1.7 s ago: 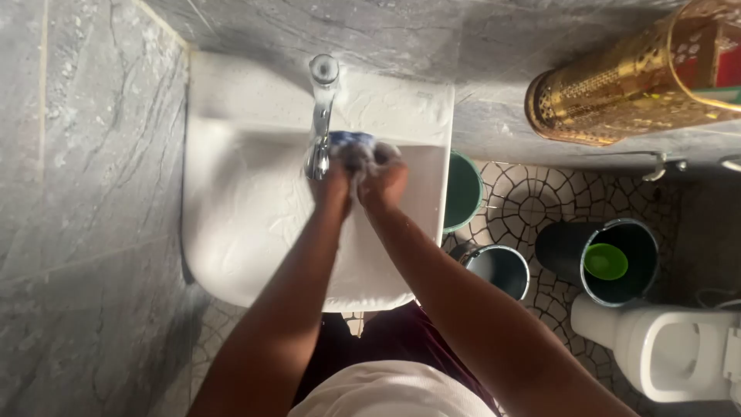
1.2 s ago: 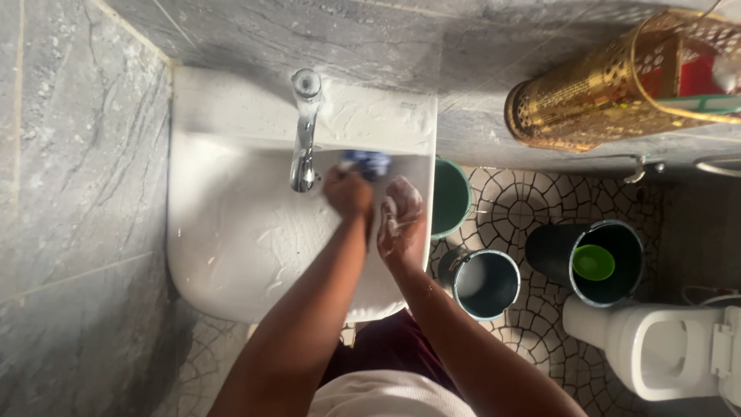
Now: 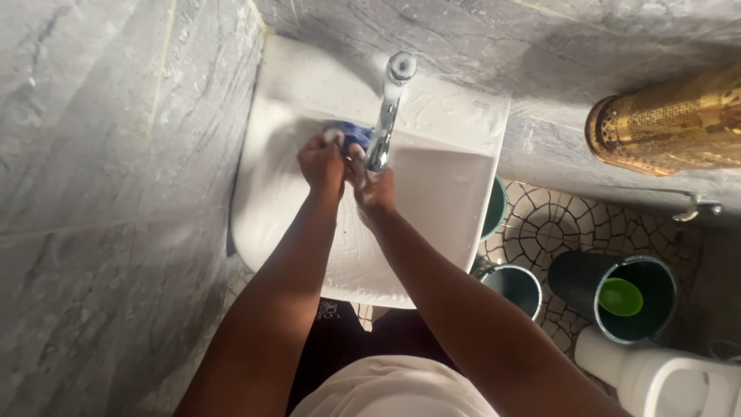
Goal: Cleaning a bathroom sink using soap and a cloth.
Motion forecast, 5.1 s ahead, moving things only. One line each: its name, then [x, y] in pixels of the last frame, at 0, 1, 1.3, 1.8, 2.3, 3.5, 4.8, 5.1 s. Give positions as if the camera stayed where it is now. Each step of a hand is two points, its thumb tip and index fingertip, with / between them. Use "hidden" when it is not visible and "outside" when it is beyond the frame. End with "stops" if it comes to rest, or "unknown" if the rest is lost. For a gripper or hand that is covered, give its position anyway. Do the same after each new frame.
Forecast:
blue soapy cloth: [348, 137] [297, 124] [346, 135] [371, 212] [364, 205] [396, 170] [369, 182] [394, 166]
left hand: [330, 138]/[332, 139] [279, 144]/[293, 141] [269, 152]/[276, 143] [283, 170]/[284, 159] [338, 201]/[324, 173] [350, 206]/[330, 180] [361, 206]/[345, 186] [358, 211]/[346, 183]
right hand: [375, 152]/[348, 150] [306, 138]/[312, 139] [344, 138]/[350, 146] [383, 221]/[380, 206] [344, 221]/[354, 188] [377, 196]/[387, 180] [359, 214]/[361, 186] [369, 195]/[384, 170]

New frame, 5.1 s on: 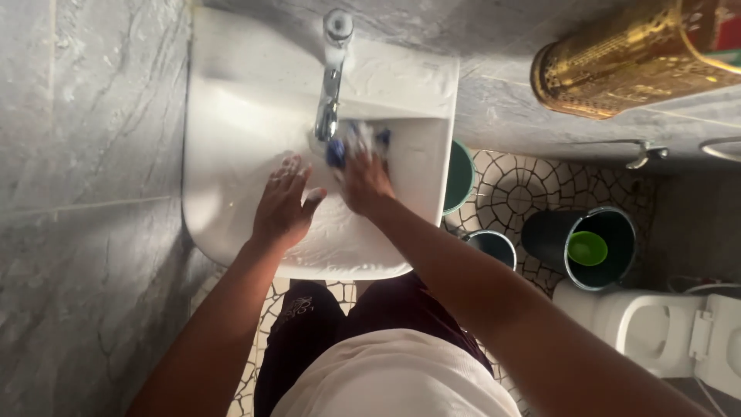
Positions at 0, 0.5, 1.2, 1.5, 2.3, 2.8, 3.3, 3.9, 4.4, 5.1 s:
blue soapy cloth: [357, 144] [356, 179] [345, 172] [374, 185] [395, 171] [432, 159] [431, 151] [435, 177] [430, 180] [444, 91]
left hand: [322, 192]/[307, 166] [324, 197]/[321, 171] [335, 204]/[320, 165] [332, 208]/[327, 188] [387, 199]/[379, 164] [434, 189]/[432, 153] [430, 173]/[428, 137] [434, 215]/[437, 174] [428, 204]/[431, 173] [377, 167]/[378, 157]
right hand: [335, 176]/[347, 148] [353, 209]/[346, 201] [349, 180]/[348, 160] [380, 213]/[374, 198] [382, 220]/[389, 187] [422, 214]/[431, 174] [427, 196]/[442, 164] [418, 203]/[440, 171] [413, 202]/[430, 169] [438, 112]/[452, 78]

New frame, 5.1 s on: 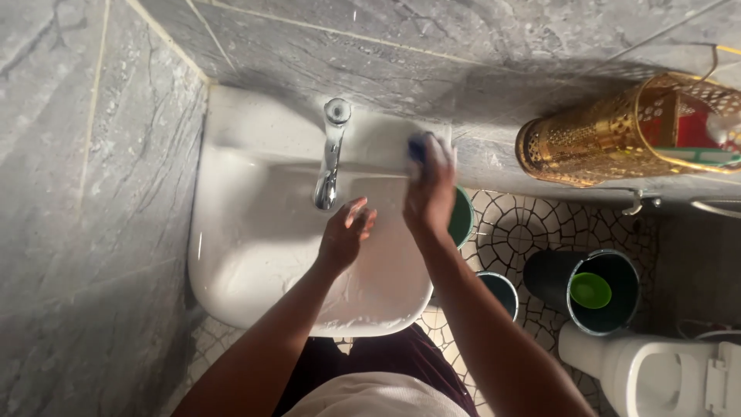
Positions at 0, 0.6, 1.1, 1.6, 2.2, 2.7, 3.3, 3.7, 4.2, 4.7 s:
blue soapy cloth: [421, 148] [383, 148] [390, 144] [371, 150] [383, 127] [349, 155] [323, 149] [321, 152] [326, 163] [331, 149]
left hand: [365, 214]/[366, 202] [364, 191]/[353, 148] [360, 191]/[356, 154] [353, 194]/[349, 158] [352, 213]/[343, 174] [318, 185]/[325, 179] [312, 182]/[324, 182] [308, 182]/[322, 188] [304, 172]/[298, 173] [312, 141]/[327, 153]
right hand: [417, 166]/[428, 136] [388, 157]/[381, 139] [396, 167]/[392, 141] [374, 158]/[364, 152] [382, 148]/[378, 125] [358, 196]/[358, 155] [326, 149]/[314, 148] [317, 154]/[310, 154] [325, 163]/[315, 164] [334, 143]/[324, 149]

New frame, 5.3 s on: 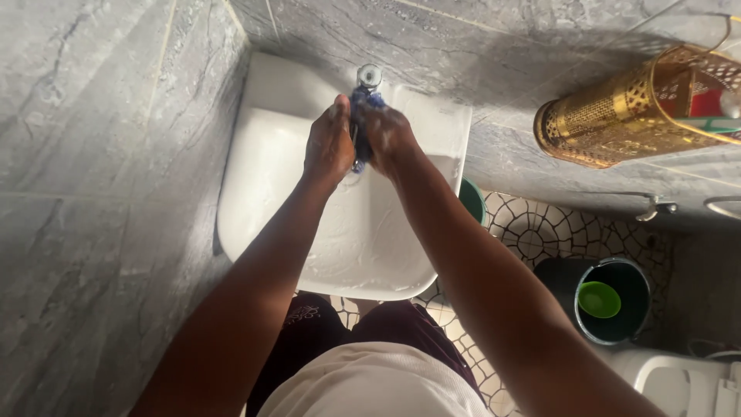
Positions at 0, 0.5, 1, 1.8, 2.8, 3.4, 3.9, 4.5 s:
blue soapy cloth: [366, 118] [363, 121] [366, 130] [363, 129] [367, 79] [418, 121] [384, 91] [407, 119]
left hand: [343, 95]/[360, 117] [343, 98]/[357, 112] [349, 107]/[358, 128] [355, 98]/[348, 106] [372, 125]/[352, 97] [369, 130]/[351, 105] [333, 156]/[312, 122] [354, 146]/[344, 95]
right hand: [365, 104]/[354, 109] [362, 120]/[356, 123] [350, 134]/[348, 135] [355, 126]/[346, 125] [381, 98]/[379, 65] [427, 117]/[425, 112] [380, 114]/[382, 88] [403, 144]/[399, 133]

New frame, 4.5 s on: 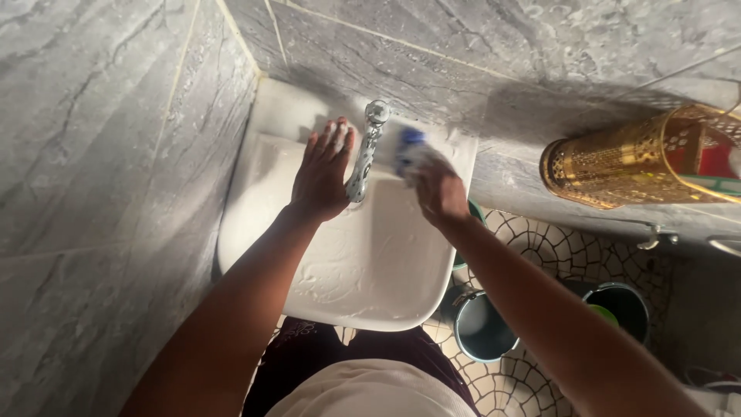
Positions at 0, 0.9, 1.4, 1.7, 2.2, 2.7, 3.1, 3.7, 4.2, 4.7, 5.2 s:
blue soapy cloth: [411, 151] [383, 158] [350, 129] [343, 119] [339, 123] [284, 122] [312, 129] [286, 114] [289, 108] [382, 155] [378, 147]
left hand: [358, 177]/[349, 128] [376, 191]/[367, 152] [332, 144]/[329, 135] [340, 142]/[325, 130] [326, 159]/[320, 137] [277, 177]/[281, 161] [290, 165]/[277, 145] [271, 109]/[264, 111] [302, 128]/[283, 99] [348, 163]/[363, 174] [359, 141]/[369, 122]
right hand: [406, 175]/[403, 163] [383, 200]/[375, 153] [359, 185]/[365, 160] [353, 180]/[354, 151] [331, 183]/[328, 144] [282, 166]/[269, 138] [297, 161]/[300, 132] [310, 210]/[317, 162] [309, 200]/[321, 157] [366, 168]/[397, 142] [393, 153]/[385, 123]

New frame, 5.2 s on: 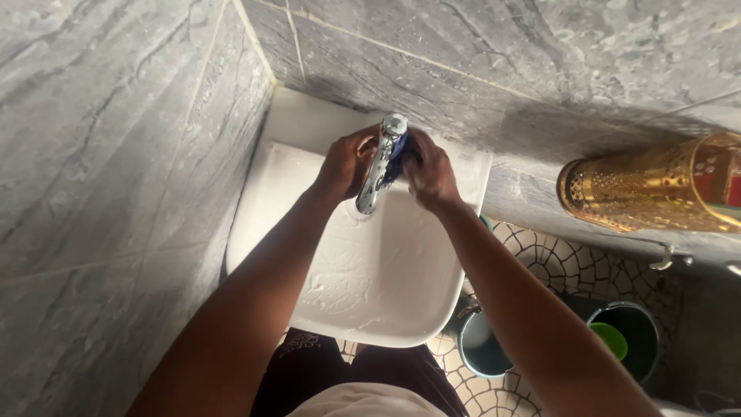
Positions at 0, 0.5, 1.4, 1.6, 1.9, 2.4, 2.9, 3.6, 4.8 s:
blue soapy cloth: [396, 155] [403, 158] [413, 166] [454, 164] [400, 176] [393, 172] [352, 114] [357, 132] [412, 158]
left hand: [377, 148]/[388, 130] [370, 135]/[385, 127] [378, 180]/[365, 135] [368, 187]/[361, 138] [371, 187]/[365, 139] [365, 184]/[369, 158] [339, 130]/[337, 118] [340, 145]/[343, 129] [378, 163]/[378, 134]
right hand: [411, 162]/[404, 131] [417, 166]/[409, 131] [414, 183]/[418, 160] [442, 186]/[451, 159] [404, 199]/[399, 174] [385, 190]/[384, 168] [380, 194]/[389, 169] [369, 198]/[388, 160] [422, 166]/[422, 121]

